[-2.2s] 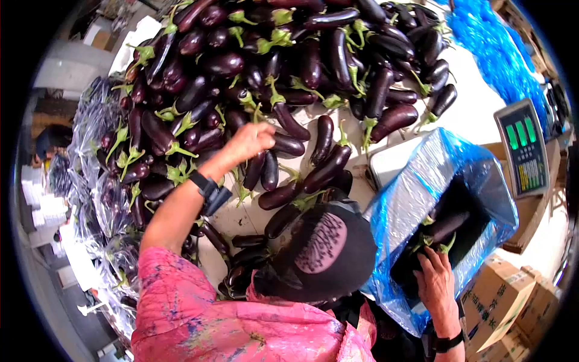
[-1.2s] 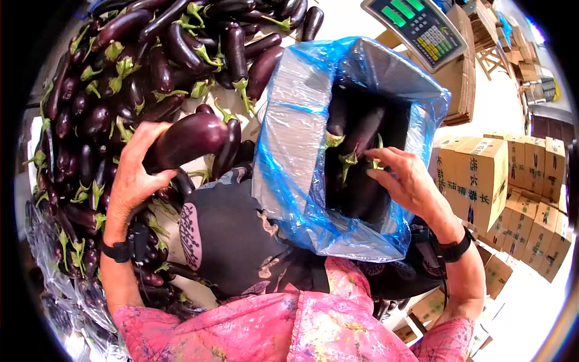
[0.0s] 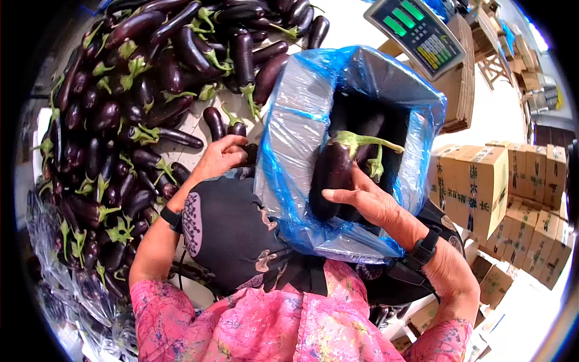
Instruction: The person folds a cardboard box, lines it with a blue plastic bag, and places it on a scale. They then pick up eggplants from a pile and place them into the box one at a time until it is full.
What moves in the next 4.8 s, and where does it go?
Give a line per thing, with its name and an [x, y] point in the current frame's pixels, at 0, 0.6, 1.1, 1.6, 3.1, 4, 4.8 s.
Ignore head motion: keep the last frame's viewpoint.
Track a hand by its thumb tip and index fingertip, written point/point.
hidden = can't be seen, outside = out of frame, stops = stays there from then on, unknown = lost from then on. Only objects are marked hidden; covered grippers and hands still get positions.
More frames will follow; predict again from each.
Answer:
dark eggplant with a long stem: [331, 178] [334, 179] [324, 193] [329, 182] [402, 168] [452, 181] [441, 182]
plump purple eggplant: [201, 200] [201, 200] [201, 200] [201, 200] [210, 102] [339, 190] [339, 186]
left hand: [243, 156]/[245, 142] [239, 159]/[242, 148] [230, 183]/[233, 174] [203, 164]/[204, 157] [188, 81]/[215, 59] [361, 183]/[348, 134] [415, 231]/[421, 151]
right hand: [327, 190]/[331, 159] [339, 192]/[326, 173] [338, 206]/[323, 181] [318, 170]/[323, 151] [429, 146]/[417, 133] [467, 173]/[452, 147] [459, 188]/[432, 152]

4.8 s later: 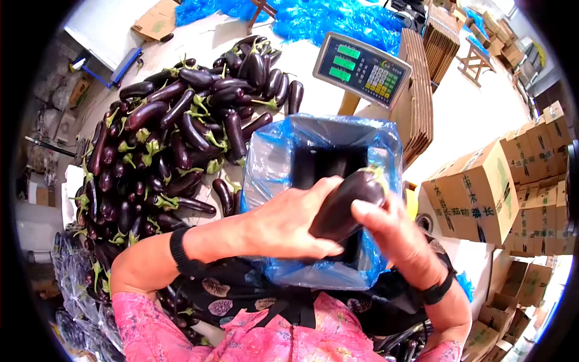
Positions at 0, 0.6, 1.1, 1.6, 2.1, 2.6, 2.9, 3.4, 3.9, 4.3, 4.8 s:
dark eggplant with a long stem: [347, 206] [202, 202] [207, 221] [211, 223] [215, 225] [215, 229] stops
plump purple eggplant: [308, 230] [307, 227] [307, 227] [302, 229] [294, 205] [277, 192] [191, 187] [198, 211] [193, 221] stops
left hand: [336, 253]/[341, 185] [203, 219]/[193, 193] [208, 234]/[198, 217] [224, 212]/[223, 203] [211, 234]/[211, 230] [210, 235]/[207, 221] [203, 214]/[182, 164] [202, 219]/[189, 202] [181, 241]/[170, 230] [135, 224]/[120, 221] [109, 226]/[131, 210]
right hand: [355, 207]/[346, 183] [353, 223]/[353, 214] [324, 235]/[332, 221] [294, 228]/[326, 211] [302, 203]/[318, 175] [291, 215]/[293, 163] [192, 205]/[201, 174] [266, 218]/[269, 218] [336, 245]/[325, 235] [329, 251]/[319, 246] [326, 254]/[324, 251]

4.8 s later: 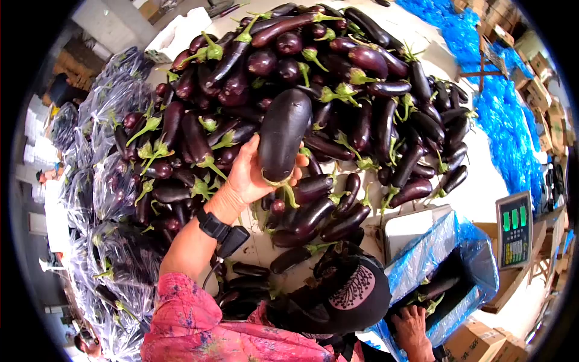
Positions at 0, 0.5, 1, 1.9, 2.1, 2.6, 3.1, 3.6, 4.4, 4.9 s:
cardboard box lined with blue plastic: [436, 282] [436, 282] [436, 282] [436, 282] [436, 282] [436, 282] [436, 282] [436, 282] [436, 282] [424, 288]
thick blackish eggplant: [284, 134] [426, 190] [442, 309] [395, 321] [397, 324] [393, 318] stops
dark purple eggplant: hidden [417, 315] [453, 319] [462, 311] [459, 312] [457, 315] [427, 316] [416, 327] [410, 332] [340, 185]
left hand: [252, 130]/[299, 143] [414, 227]/[417, 196] [424, 311]/[449, 294] [388, 321]/[405, 313] [392, 317]/[407, 316] [398, 300]/[399, 299] [416, 330]/[414, 304] [408, 341]/[407, 312] [420, 338]/[417, 314] [341, 194]/[342, 169]
right hand: [396, 327]/[394, 322] [394, 328]/[393, 323] [446, 328]/[464, 305] [453, 322]/[477, 303] [450, 323]/[475, 303] [448, 326]/[471, 307] [425, 339]/[427, 334] [439, 327]/[446, 326] [439, 323]/[447, 313] [449, 305]/[472, 301]

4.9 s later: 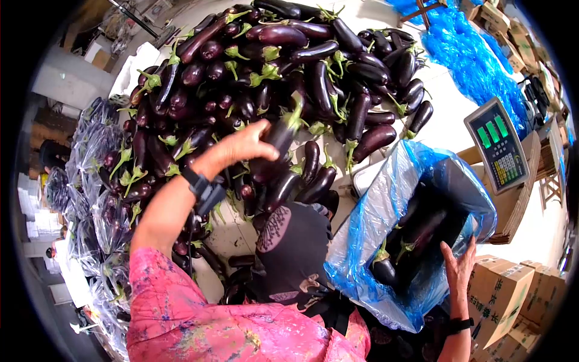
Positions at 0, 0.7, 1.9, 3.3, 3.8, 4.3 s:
long purple eggplant: [298, 88] [297, 92] [403, 283] [418, 274] stops
left hand: [275, 156]/[276, 136] [306, 95]/[293, 98] [425, 293]/[423, 275] [425, 266]/[431, 233] [403, 278]/[400, 256] [378, 278]/[395, 266]
right hand: [446, 246]/[474, 235] [455, 232]/[456, 219] [463, 257]/[435, 246] [442, 262]/[458, 241] [409, 289]/[429, 267] [417, 292]/[433, 273]

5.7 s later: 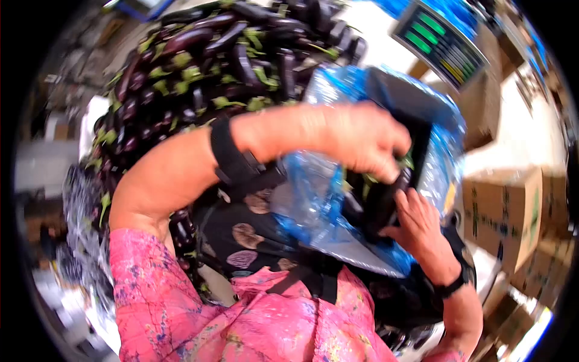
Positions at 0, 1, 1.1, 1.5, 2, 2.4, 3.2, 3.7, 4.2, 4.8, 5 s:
tapered glossy purple eggplant: [223, 115] [223, 115] [228, 112] [226, 121] [267, 181] [353, 185] [370, 193] stops
left hand: [388, 178]/[390, 157] [221, 116]/[222, 117] [219, 116]/[219, 114] [222, 131]/[219, 113] [280, 180]/[292, 117] [338, 221]/[362, 155] [375, 208]/[360, 187] [372, 216]/[361, 184] [377, 186]/[374, 149] [334, 79]/[338, 77] [208, 52]/[211, 52]
right hand: [387, 231]/[400, 202] [348, 258]/[341, 240] [343, 264]/[341, 233] [348, 242]/[352, 212] [349, 95]/[313, 100] [399, 135]/[378, 145] [391, 202]/[396, 189] [388, 200]/[398, 188] [410, 199]/[416, 183] [408, 201]/[412, 186] [401, 201]/[404, 187]

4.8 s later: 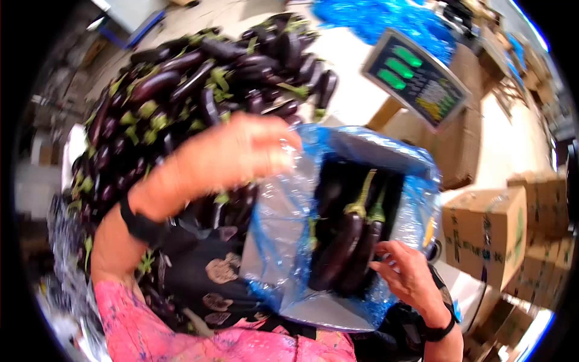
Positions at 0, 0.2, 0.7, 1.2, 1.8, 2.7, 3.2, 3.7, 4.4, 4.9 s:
tapered glossy purple eggplant: [337, 252] [337, 252] [337, 252] [337, 252] [337, 252] [337, 251] [316, 245] [322, 241] [344, 252] [339, 248]
curved eggplant with a long bent stem: [210, 106] [210, 106] [210, 106] [212, 109] [244, 170] [331, 219] [321, 208] [309, 209] [334, 212] [325, 219]
left hand: [288, 163]/[296, 151] [167, 114]/[172, 111] [204, 197]/[207, 193] [217, 116]/[207, 117] [230, 195]/[249, 146] [337, 216]/[318, 185] [327, 209]/[304, 174] [312, 205]/[299, 173] [326, 214]/[321, 175] [347, 196]/[355, 166]
right hand: [375, 266]/[380, 250] [368, 266]/[372, 250] [353, 251]/[357, 242] [352, 239]/[360, 233] [358, 254]/[363, 243] [356, 258]/[366, 230] [344, 253]/[351, 227] [316, 241]/[350, 225] [344, 257]/[363, 236] [336, 253]/[360, 234]

